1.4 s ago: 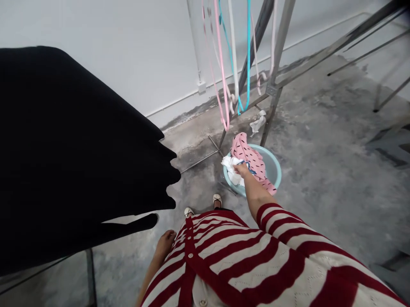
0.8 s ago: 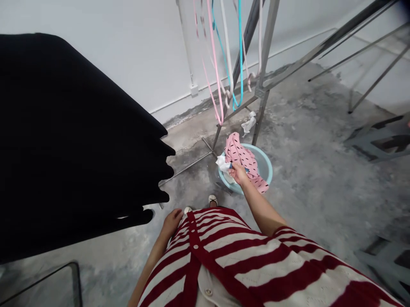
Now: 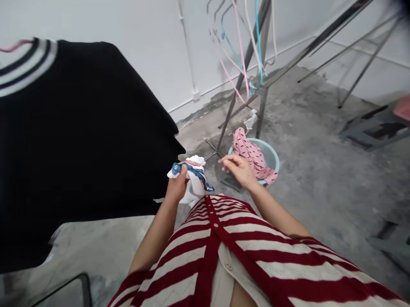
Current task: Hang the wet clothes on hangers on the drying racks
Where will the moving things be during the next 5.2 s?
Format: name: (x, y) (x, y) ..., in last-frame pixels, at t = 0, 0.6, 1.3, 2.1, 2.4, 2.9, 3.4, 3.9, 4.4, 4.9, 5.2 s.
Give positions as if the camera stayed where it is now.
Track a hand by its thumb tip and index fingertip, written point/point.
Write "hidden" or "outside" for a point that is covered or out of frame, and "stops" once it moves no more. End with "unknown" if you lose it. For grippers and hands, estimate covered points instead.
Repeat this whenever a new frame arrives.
white top with blue trim: (192, 177) (179, 177) (187, 187) (207, 169) (206, 174) (195, 179) (206, 184) (191, 186) (191, 196) (182, 194) (172, 170)
light pink hanger: (237, 67) (237, 67) (237, 67) (237, 67) (237, 67) (237, 67) (237, 67) (237, 67) (221, 36) (219, 117) (217, 154)
left hand: (185, 164)/(194, 165) (138, 161)/(163, 160) (192, 160)/(191, 150) (196, 169)/(196, 161) (178, 160)/(182, 150) (165, 173)/(168, 168) (189, 190)/(189, 191) (177, 180)/(179, 172) (182, 190)/(185, 184) (173, 172)/(175, 169) (163, 148)/(164, 145)
right hand: (223, 161)/(220, 163) (204, 170)/(203, 169) (194, 163)/(194, 158) (202, 154)/(204, 152) (227, 155)/(225, 147) (228, 163)/(221, 159) (231, 157)/(227, 157) (222, 121)/(222, 108) (225, 45)/(228, 36) unknown

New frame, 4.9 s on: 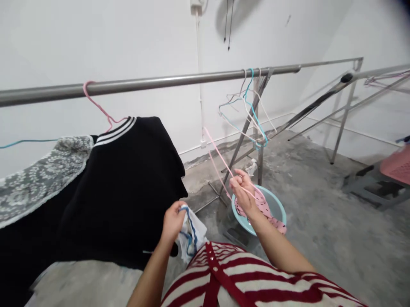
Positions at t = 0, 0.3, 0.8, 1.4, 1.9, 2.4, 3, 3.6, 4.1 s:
white top with blue trim: (191, 234) (184, 206) (195, 201) (202, 216) (199, 216) (192, 222) (210, 201) (210, 203) (214, 208)
light pink hanger: (229, 163) (227, 194) (224, 214) (228, 204) (225, 186) (196, 185) (203, 187) (183, 184) (205, 189)
left hand: (186, 208)/(187, 206) (181, 184)/(181, 182) (201, 194)/(204, 187) (213, 201)/(210, 203) (204, 193)/(204, 193) (179, 201)/(179, 199) (180, 199)/(181, 195) (167, 201)/(168, 197) (181, 199)/(185, 195)

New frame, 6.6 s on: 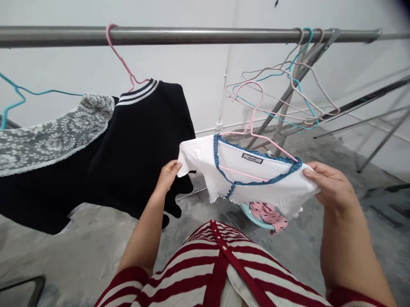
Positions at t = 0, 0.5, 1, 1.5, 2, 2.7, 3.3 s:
white top with blue trim: (247, 175) (230, 181) (230, 186) (240, 184) (241, 171) (215, 133) (207, 146)
light pink hanger: (253, 136) (213, 148) (217, 157) (246, 146) (235, 129) (218, 73) (213, 81)
left hand: (182, 163)/(181, 162) (199, 158)/(201, 156) (202, 166)/(205, 163) (190, 161)/(190, 154) (200, 189)/(199, 188) (186, 211)/(187, 209) (202, 211)/(201, 209)
right hand: (302, 171)/(300, 172) (287, 182)/(285, 172) (283, 185)/(277, 182) (299, 175)/(296, 175) (278, 174)/(275, 175) (229, 118)/(232, 123) (236, 168)/(238, 159)

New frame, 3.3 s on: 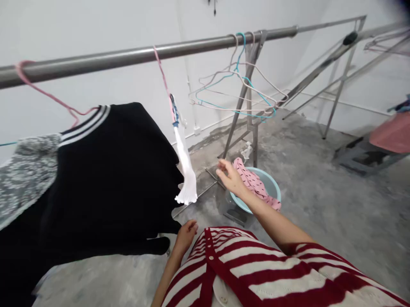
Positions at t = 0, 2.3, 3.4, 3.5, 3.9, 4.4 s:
white top with blue trim: (183, 158) (180, 153) (200, 139) (202, 138) (199, 141) (198, 147)
light pink hanger: (169, 94) (163, 99) (182, 97) (183, 98) (188, 98) (190, 98)
left hand: (198, 224)/(198, 221) (167, 166)/(164, 158) (146, 96)/(150, 103) (154, 99)/(154, 109) (158, 108)/(161, 118) (153, 113)/(157, 121)
right hand: (217, 172)/(217, 162) (221, 152)/(219, 152) (226, 115)/(229, 118) (229, 111)/(231, 114) (192, 104)/(192, 98) (173, 91)/(178, 92)

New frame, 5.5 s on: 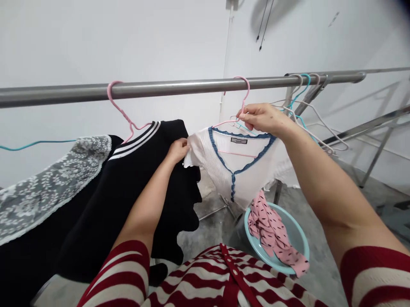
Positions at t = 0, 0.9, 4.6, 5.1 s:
white top with blue trim: (238, 164) (227, 164) (237, 161) (237, 161)
left hand: (190, 145)/(189, 137) (203, 127)/(204, 126) unknown
right hand: (237, 118)/(240, 123) (283, 158)/(284, 164) (274, 232)/(276, 233) unknown

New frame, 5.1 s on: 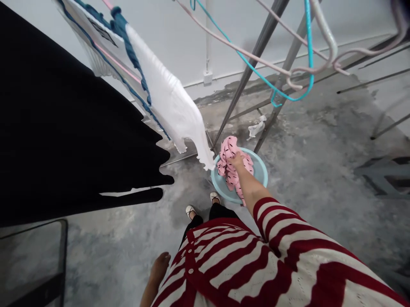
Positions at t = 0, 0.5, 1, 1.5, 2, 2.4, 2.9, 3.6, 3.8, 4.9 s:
pink garment with black dashes: (234, 171) (235, 171) (230, 192) (133, 204) (130, 231) (124, 274) (146, 236) (162, 277) (197, 261) (182, 239)
left hand: (167, 257)/(172, 255) (184, 232)/(182, 229) (225, 186)/(222, 185) unknown

